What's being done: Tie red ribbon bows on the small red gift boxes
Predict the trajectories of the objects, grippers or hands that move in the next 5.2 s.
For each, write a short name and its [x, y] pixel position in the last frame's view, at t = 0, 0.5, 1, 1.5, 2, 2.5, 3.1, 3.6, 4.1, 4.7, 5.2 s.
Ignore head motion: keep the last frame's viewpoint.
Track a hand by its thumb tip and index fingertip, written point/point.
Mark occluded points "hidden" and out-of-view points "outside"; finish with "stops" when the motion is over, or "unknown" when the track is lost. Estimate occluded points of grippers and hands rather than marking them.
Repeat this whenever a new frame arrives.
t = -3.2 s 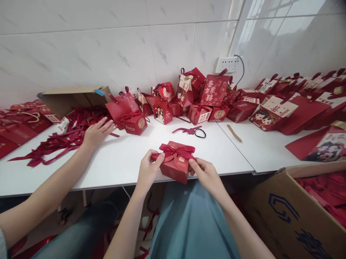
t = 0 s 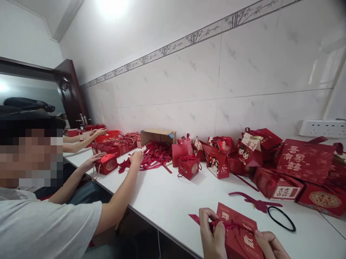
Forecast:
small red gift box: [238, 234] [243, 239] [238, 250] [248, 254] outside outside outside outside outside outside outside
red satin ribbon: [234, 226] [236, 228] [232, 233] [251, 237] [270, 245] outside outside outside [305, 257] [313, 258] [301, 244]
left hand: [222, 219]/[219, 222] [222, 221]/[220, 222] [217, 224]/[218, 227] [237, 228]/[222, 233] [247, 231]/[234, 239] [296, 251]/[272, 254] [295, 251]/[266, 251] [286, 244]/[261, 248] [274, 234]/[253, 237] [281, 237]/[261, 242] [283, 236]/[278, 237]

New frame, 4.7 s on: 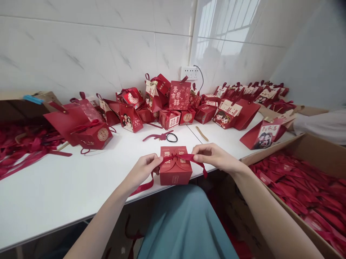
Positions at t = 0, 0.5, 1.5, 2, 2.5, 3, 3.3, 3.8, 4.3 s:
red satin ribbon: [176, 158] [172, 153] [168, 156] [174, 152] [171, 153] [171, 151] [172, 151] [172, 152] [175, 154]
left hand: [164, 157]/[156, 168] [163, 157]/[162, 159] [158, 161]/[167, 156] [172, 149]/[171, 156] [171, 146]/[170, 147] [172, 156]/[172, 157] [173, 154]/[173, 157] [175, 157]/[176, 156] [175, 150]/[176, 160]
right hand: [192, 158]/[195, 162] [175, 151]/[172, 150] [174, 151]/[173, 148] [175, 153]/[171, 150] [173, 153]/[177, 144] [176, 152]/[178, 148] [176, 154]/[178, 152] [179, 152]/[176, 153] [179, 151]/[176, 152]

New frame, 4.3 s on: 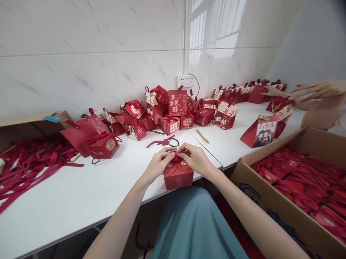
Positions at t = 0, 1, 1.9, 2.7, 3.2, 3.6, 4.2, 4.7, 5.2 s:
left hand: [175, 152]/[177, 162] [168, 155]/[169, 159] [169, 161]/[168, 167] [170, 161]/[168, 164] [170, 162]/[179, 155] [170, 161]/[179, 154] [171, 161]/[179, 152] [171, 159]/[170, 151] [169, 157]/[166, 167]
right hand: [180, 153]/[177, 155] [189, 155]/[187, 158] [182, 159]/[187, 164] [187, 150]/[187, 150] [177, 145]/[176, 143] [183, 144]/[189, 154] [183, 157]/[187, 160] [182, 157]/[187, 163] [182, 157]/[187, 163]

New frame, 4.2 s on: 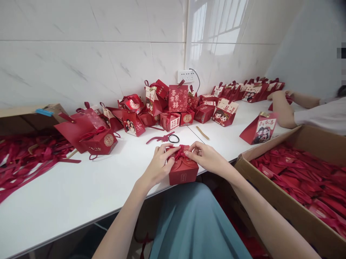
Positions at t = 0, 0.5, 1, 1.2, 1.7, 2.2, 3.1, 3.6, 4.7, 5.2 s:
left hand: [172, 156]/[180, 148] [172, 155]/[172, 146] [171, 153]/[168, 162] [170, 153]/[166, 162] [173, 152]/[170, 155] [176, 155]/[184, 154] [175, 156]/[184, 152] [168, 152]/[167, 149] [166, 154]/[163, 164] [179, 156]/[184, 154]
right hand: [186, 153]/[189, 156] [184, 153]/[189, 159] [185, 153]/[189, 159] [187, 154]/[191, 159] [189, 141]/[196, 149] [176, 142]/[182, 147] [188, 153]/[196, 161] [188, 153]/[197, 163] [191, 152]/[196, 158] [181, 141]/[185, 145]

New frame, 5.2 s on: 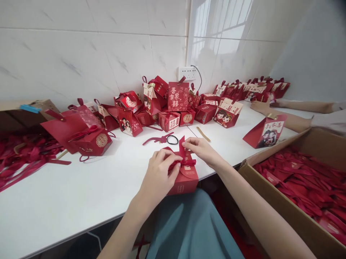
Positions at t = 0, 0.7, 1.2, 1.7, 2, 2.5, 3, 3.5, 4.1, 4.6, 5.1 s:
small red gift box: [183, 175] [184, 173] [182, 173] [159, 171] [160, 170] [162, 168] [162, 166] [164, 162] [163, 162] [161, 166] [157, 171]
red satin ribbon: [185, 159] [183, 162] [180, 164] [180, 164] [159, 163] [158, 163] [158, 158] [159, 152] [158, 151] [153, 159] [154, 163]
left hand: [177, 163]/[183, 160] [178, 166]/[187, 167] [190, 178]/[166, 152] [124, 177]/[120, 171] [147, 168]/[144, 164] [148, 164]/[150, 163] [152, 158]/[147, 160] [151, 157]/[153, 153] [149, 155]/[147, 156] [148, 156]/[150, 155] [148, 158]/[153, 152]
right hand: [180, 144]/[184, 149] [179, 154]/[181, 158] [195, 161]/[189, 157] [192, 187]/[191, 195] [177, 166]/[179, 164] [166, 182]/[170, 148] [167, 180]/[169, 153] [168, 183]/[170, 155] [171, 182]/[172, 156] [170, 179]/[174, 156] [167, 178]/[175, 155]

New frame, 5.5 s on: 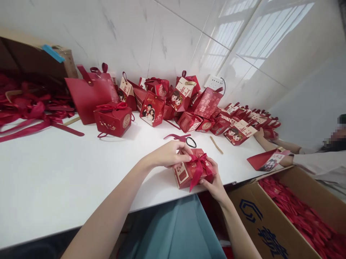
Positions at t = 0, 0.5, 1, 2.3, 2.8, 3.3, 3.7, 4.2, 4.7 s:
small red gift box: [192, 169] [198, 167] [199, 166] [197, 170] [201, 170] [197, 169] [196, 164] [197, 165] [201, 166]
left hand: [193, 158]/[191, 157] [199, 154]/[192, 155] [198, 153]/[190, 152] [198, 155]/[189, 156] [197, 156]/[190, 156] [198, 154]/[186, 156] [197, 150]/[183, 155] [195, 151]/[183, 155] [197, 154]/[189, 155]

